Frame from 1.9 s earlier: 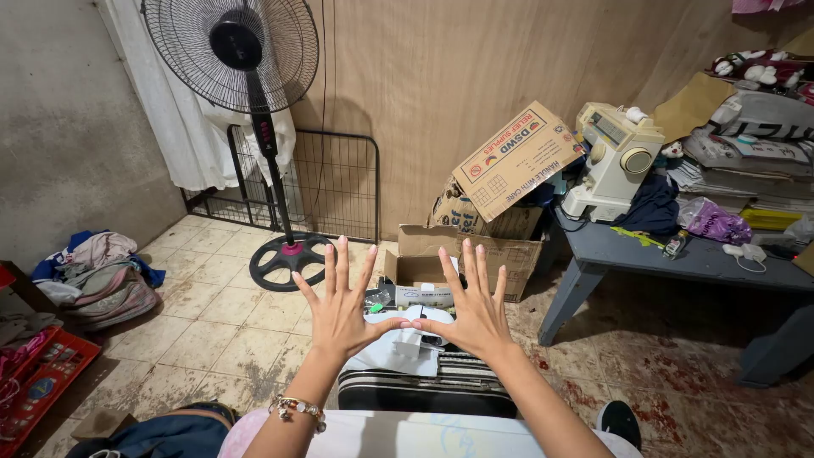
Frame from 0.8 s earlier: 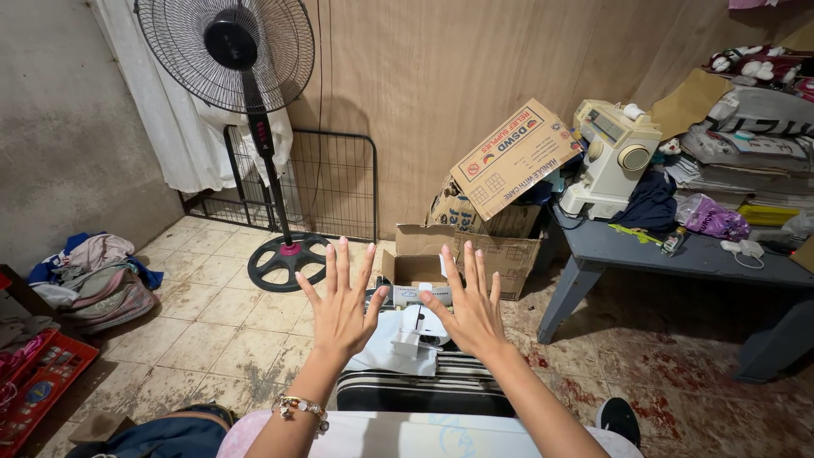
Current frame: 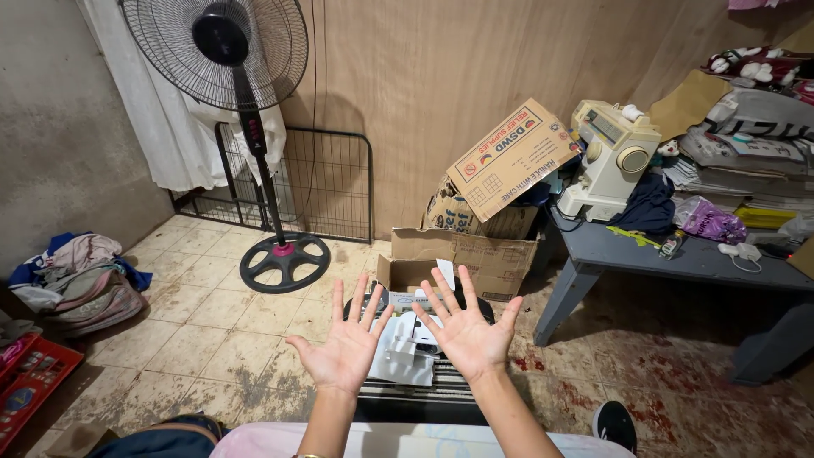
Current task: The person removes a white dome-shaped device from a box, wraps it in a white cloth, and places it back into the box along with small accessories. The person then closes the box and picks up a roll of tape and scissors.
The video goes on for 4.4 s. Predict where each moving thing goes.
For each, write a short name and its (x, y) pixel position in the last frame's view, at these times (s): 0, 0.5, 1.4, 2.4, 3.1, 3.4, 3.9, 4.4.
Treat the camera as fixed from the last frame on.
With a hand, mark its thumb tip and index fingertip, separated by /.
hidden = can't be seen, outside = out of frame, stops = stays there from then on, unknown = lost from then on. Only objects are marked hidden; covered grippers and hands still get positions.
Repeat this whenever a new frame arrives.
small white cardboard product box: (412, 280) (412, 280) (418, 282) (430, 259) (421, 302) stops
left hand: (278, 336)/(340, 274) (376, 289)/(351, 260) (397, 302)/(385, 272) (379, 243)/(379, 232) (363, 291)/(375, 284) (367, 288)/(375, 273) (372, 290)/(382, 290) (393, 303)/(384, 295)
right hand: (526, 293)/(460, 264) (437, 283)/(444, 263) (447, 310)/(454, 262) (482, 238)/(449, 240) (477, 278)/(446, 283) (479, 281)/(448, 282) (468, 295)/(459, 282) (466, 284)/(448, 281)

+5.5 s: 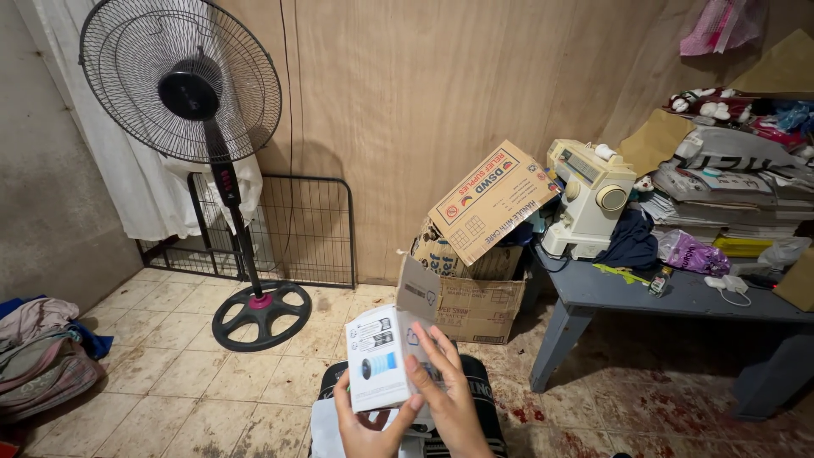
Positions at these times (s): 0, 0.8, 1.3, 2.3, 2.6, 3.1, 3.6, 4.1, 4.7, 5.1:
small white cardboard product box: (388, 355) (391, 353) (395, 351) (395, 345) (394, 346) (400, 348) (406, 321) (410, 332) stops
left hand: (415, 401)/(364, 366) (355, 388)/(362, 372) (355, 385)/(358, 367) (373, 366)/(365, 367) (371, 366)/(372, 363) (339, 374)/(394, 360) (360, 328)/(385, 332) (361, 342)/(378, 362) (363, 337)/(390, 351) (353, 334)/(371, 340)
right hand: (413, 358)/(415, 330) (430, 355)/(437, 339) (435, 353)/(423, 356) (426, 362)/(429, 341) (435, 360)/(424, 345) (429, 364)/(430, 349) (429, 346)/(443, 313) (424, 373)/(450, 330) (429, 378)/(440, 330) (431, 381)/(446, 332)

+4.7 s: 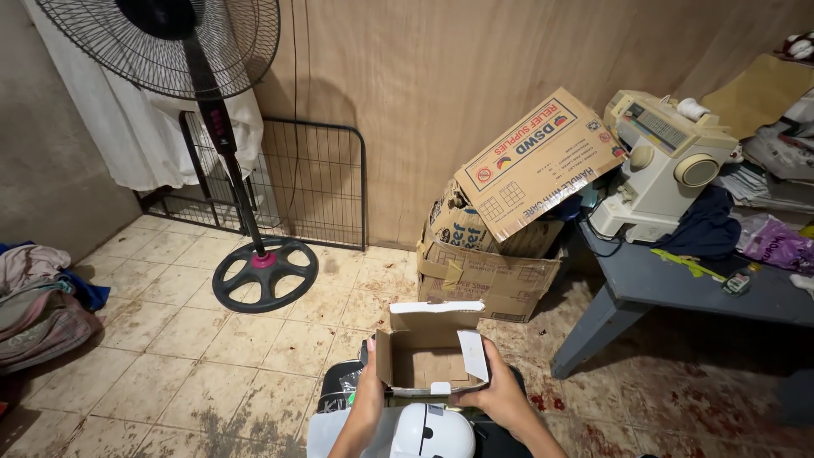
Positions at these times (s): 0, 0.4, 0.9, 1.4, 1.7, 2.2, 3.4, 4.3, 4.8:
small white cardboard product box: (431, 360) (430, 363) (429, 377) stops
white dome security camera: (431, 434) (431, 434) (431, 434) (430, 433) (426, 434) (426, 430) outside outside outside
left hand: (371, 342)/(402, 353) (358, 341)/(381, 341) (406, 435)/(389, 396) outside/(396, 403) outside/(395, 399) (419, 444)/(396, 410) outside/(419, 404) outside/(415, 441) outside/(413, 443)
right hand: (451, 403)/(466, 338) (454, 404)/(472, 339) (492, 415)/(510, 390) (466, 420)/(466, 410) (465, 419)/(463, 408) (465, 419)/(459, 382) (465, 420)/(441, 383) (480, 440)/(444, 398) outside/(453, 401)

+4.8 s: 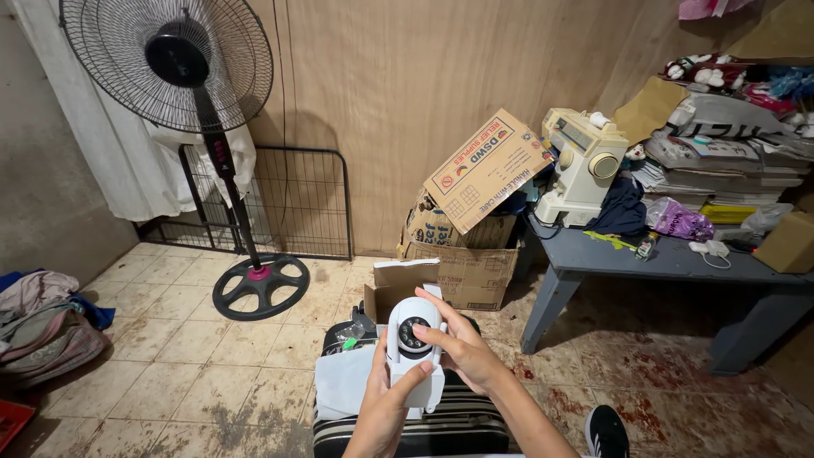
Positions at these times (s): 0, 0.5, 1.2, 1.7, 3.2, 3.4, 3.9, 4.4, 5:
white dome security camera: (415, 350) (418, 340) (400, 325) (410, 320) (425, 356) (426, 352) (418, 349) (429, 340) (408, 349)
left hand: (426, 364)/(393, 330) (397, 348)/(393, 334) (392, 343)/(380, 331) (384, 337)/(372, 319) (439, 339)/(416, 338) (448, 340)/(423, 330) (435, 338)/(407, 326) (389, 330)/(400, 323) (397, 339)/(391, 332)
right hand: (420, 327)/(417, 293) (430, 317)/(419, 295) (426, 304)/(422, 294) (434, 293)/(403, 298) (457, 327)/(421, 340) (461, 323)/(419, 333) (453, 324)/(419, 333) (444, 334)/(412, 331) (425, 325)/(420, 329)

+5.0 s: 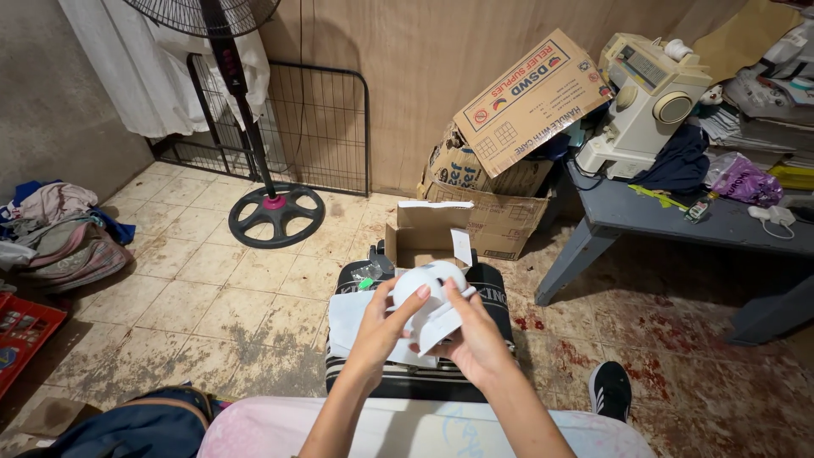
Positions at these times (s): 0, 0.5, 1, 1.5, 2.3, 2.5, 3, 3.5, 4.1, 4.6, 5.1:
white dome security camera: (430, 303) (402, 301) (413, 314) (435, 304) (464, 295) (457, 294) (446, 280) (448, 272) (434, 282) (433, 283) (444, 279)
white wrapping cloth: (356, 326) (356, 326) (356, 326) (356, 326) (381, 318) (381, 318) (382, 327) (368, 336) (371, 348) (386, 357) (383, 364)
left hand: (419, 293)/(411, 282) (368, 295)/(396, 290) (380, 297)/(416, 296) (393, 300)/(386, 299) (413, 334)/(404, 334) (406, 321)/(399, 322) (392, 314)/(395, 299) (400, 315)/(401, 280) (406, 321)/(411, 293) (409, 320)/(413, 290) (410, 320)/(414, 277)
right hand: (452, 279)/(444, 282) (406, 331)/(445, 273) (436, 335)/(422, 300) (456, 314)/(438, 293) (488, 308)/(461, 288) (482, 303)/(448, 286) (476, 290)/(438, 274) (458, 283)/(464, 258) (432, 297)/(468, 264) (422, 300)/(472, 250) (429, 300)/(482, 245)

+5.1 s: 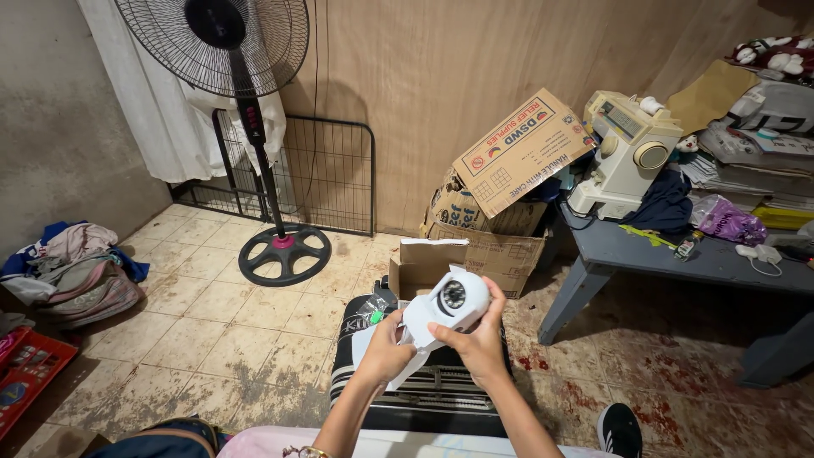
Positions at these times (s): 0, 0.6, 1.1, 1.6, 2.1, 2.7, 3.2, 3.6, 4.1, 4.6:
white dome security camera: (445, 309) (457, 313) (455, 316) (468, 301) (464, 286) (452, 295) (452, 309) (440, 312) (438, 311) (421, 304)
white wrapping cloth: (394, 359) (406, 369) (419, 390) (418, 380) (420, 364) (412, 366) (365, 333) (425, 370) (426, 371) (427, 363)
left hand: (415, 350)/(418, 309) (413, 343)/(431, 309) (420, 338)/(429, 311) (403, 334)/(413, 320) (414, 335)/(413, 301) (411, 335)/(405, 292) (427, 341)/(407, 287) (438, 347)/(408, 290) (452, 355)/(424, 293) (434, 348)/(412, 295)
right hand: (432, 328)/(480, 278) (453, 330)/(495, 284) (451, 334)/(490, 282) (465, 317)/(511, 275) (457, 302)/(509, 272) (433, 315)/(494, 269) (420, 332)/(485, 284) (422, 338)/(465, 281) (481, 311)/(467, 291) (449, 321)/(437, 319)

